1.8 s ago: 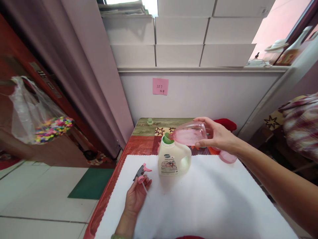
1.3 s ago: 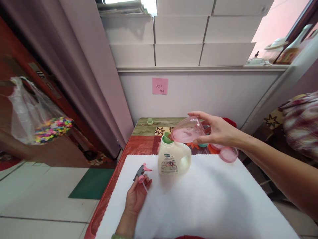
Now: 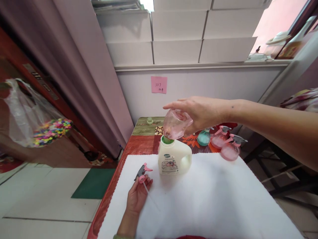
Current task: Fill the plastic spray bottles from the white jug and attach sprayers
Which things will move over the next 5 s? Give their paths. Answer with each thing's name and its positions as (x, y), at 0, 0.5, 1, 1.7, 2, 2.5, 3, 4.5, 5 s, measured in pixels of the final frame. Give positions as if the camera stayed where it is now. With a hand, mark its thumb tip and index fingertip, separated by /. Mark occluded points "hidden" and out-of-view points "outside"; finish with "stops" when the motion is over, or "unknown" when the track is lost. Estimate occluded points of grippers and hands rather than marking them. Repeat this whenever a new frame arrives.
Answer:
pink translucent spray bottle: (176, 123) (176, 124) (177, 124) (177, 124) (181, 123) (206, 136) (206, 198) (195, 215) (193, 211)
pink and grey trigger sprayer: (143, 172) (142, 172) (143, 172) (143, 172) (143, 173) (141, 171) (130, 154) (158, 186) (157, 181)
left hand: (139, 177)/(143, 175) (139, 176)/(143, 176) (140, 176)/(143, 175) (140, 176)/(143, 175) (140, 176)/(143, 176) (140, 174)/(141, 171) (128, 160)/(131, 159) (159, 192)/(159, 191) (160, 189)/(158, 187)
right hand: (182, 134)/(162, 110) (183, 134)/(164, 111) (183, 133)/(164, 112) (184, 133)/(165, 111) (190, 133)/(173, 108) (208, 147)/(207, 126) (214, 220)/(211, 181) (190, 228)/(211, 217) (189, 219)/(207, 217)

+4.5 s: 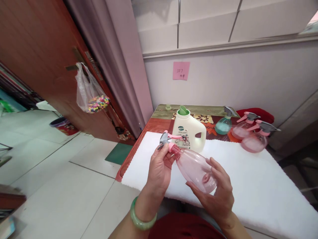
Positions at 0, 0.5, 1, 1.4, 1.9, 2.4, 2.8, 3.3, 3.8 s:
pink translucent spray bottle: (196, 169) (196, 167) (197, 168) (193, 170) (196, 169) (190, 178) (180, 166) (184, 174) (176, 159)
pink and grey trigger sprayer: (167, 139) (167, 137) (171, 136) (172, 137) (173, 136) (177, 138) (161, 135) (168, 136) (157, 135)
left hand: (167, 142)/(168, 144) (169, 143)/(168, 143) (172, 140)/(175, 142) (174, 142)/(176, 145) (174, 144)/(179, 144) (174, 147)/(180, 146) (167, 142)/(167, 142) (171, 145)/(172, 144) (180, 170)/(166, 149)
right hand: (191, 180)/(211, 169) (191, 176)/(207, 168) (193, 174)/(205, 176) (190, 175)/(200, 179) (189, 180)/(203, 159) (199, 166)/(175, 185) (186, 181)/(188, 161) (187, 187)/(182, 166) (171, 175)/(187, 152)

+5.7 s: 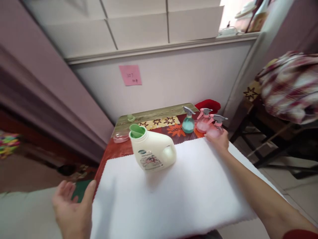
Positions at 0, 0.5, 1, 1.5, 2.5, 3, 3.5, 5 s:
pink translucent spray bottle: hidden (213, 166) hidden outside outside outside (192, 148) (157, 128)
pink and grey trigger sprayer: hidden (216, 124) outside outside (122, 205) (27, 205) (100, 196) (106, 189)
left hand: (98, 177)/(70, 179) (116, 197)/(117, 183) outside/(167, 210) (141, 230)/(151, 211) (139, 204)/(144, 188) (49, 190)/(61, 165) (113, 185)/(108, 176) (119, 184)/(119, 177)

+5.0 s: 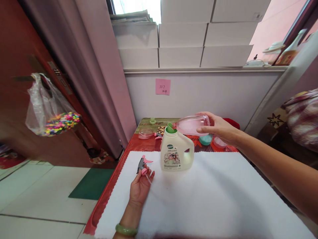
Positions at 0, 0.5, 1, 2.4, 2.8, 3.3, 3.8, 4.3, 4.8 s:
pink translucent spray bottle: (192, 125) (191, 124) (190, 123) (184, 115) (180, 112) (177, 110) (176, 110) (177, 110) (184, 112)
right hand: (195, 130)/(195, 116) (195, 129)/(192, 114) (193, 128)/(191, 113) (185, 119)/(183, 99) (180, 118)/(177, 99) (175, 115)/(171, 97) (175, 116)/(171, 97) (175, 115)/(171, 97) (182, 112)/(181, 103)

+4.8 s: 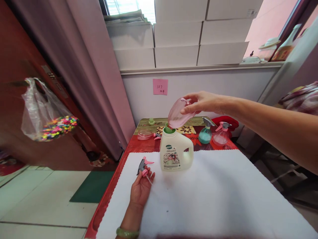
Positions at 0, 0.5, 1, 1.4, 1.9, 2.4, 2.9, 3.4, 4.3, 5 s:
pink translucent spray bottle: (181, 112) (186, 114) (203, 174) (205, 181) (199, 189) (203, 191) (203, 195) (202, 196) (187, 202) (181, 195)
pink and grey trigger sprayer: (143, 165) (144, 166) (124, 153) (138, 148) (167, 156) (170, 157) (170, 159) (168, 161) (166, 161) (154, 155)
left hand: (142, 171)/(144, 165) (142, 171)/(144, 165) (124, 160)/(125, 150) (135, 156)/(139, 150) (165, 162)/(170, 157) (170, 164)/(174, 161) (173, 168)/(179, 167) (173, 171)/(179, 169) (164, 174)/(172, 169) (153, 169)/(161, 164)
right hand: (179, 112)/(178, 102) (188, 114)/(185, 105) (211, 178)/(205, 160) (213, 191)/(209, 165) (197, 210)/(209, 175) (195, 206)/(217, 187) (194, 201)/(217, 201) (191, 209)/(215, 188) (193, 180)/(175, 210) (194, 198)/(174, 191)

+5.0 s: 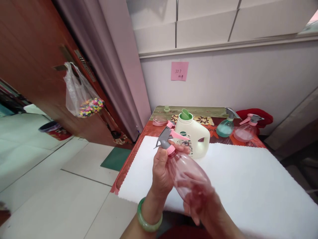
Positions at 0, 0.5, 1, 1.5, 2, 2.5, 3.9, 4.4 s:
pink translucent spray bottle: (190, 178) (189, 176) (196, 181) (189, 175) (191, 181) (188, 179) (158, 127) (156, 127)
pink and grey trigger sprayer: (167, 137) (163, 137) (169, 137) (167, 137) (168, 138) (166, 140) (180, 126) (181, 126)
left hand: (166, 149)/(174, 146) (165, 147)/(171, 146) (168, 151)/(177, 147) (170, 149)/(175, 146) (171, 150)/(177, 147) (169, 151)/(174, 148) (158, 128)/(161, 122) unknown
right hand: (204, 183)/(184, 173) (196, 187)/(202, 161) (218, 183)/(183, 182) (183, 200)/(201, 162) (211, 174)/(183, 177) (194, 196)/(187, 171) (252, 141)/(262, 140) (234, 130)/(253, 129)

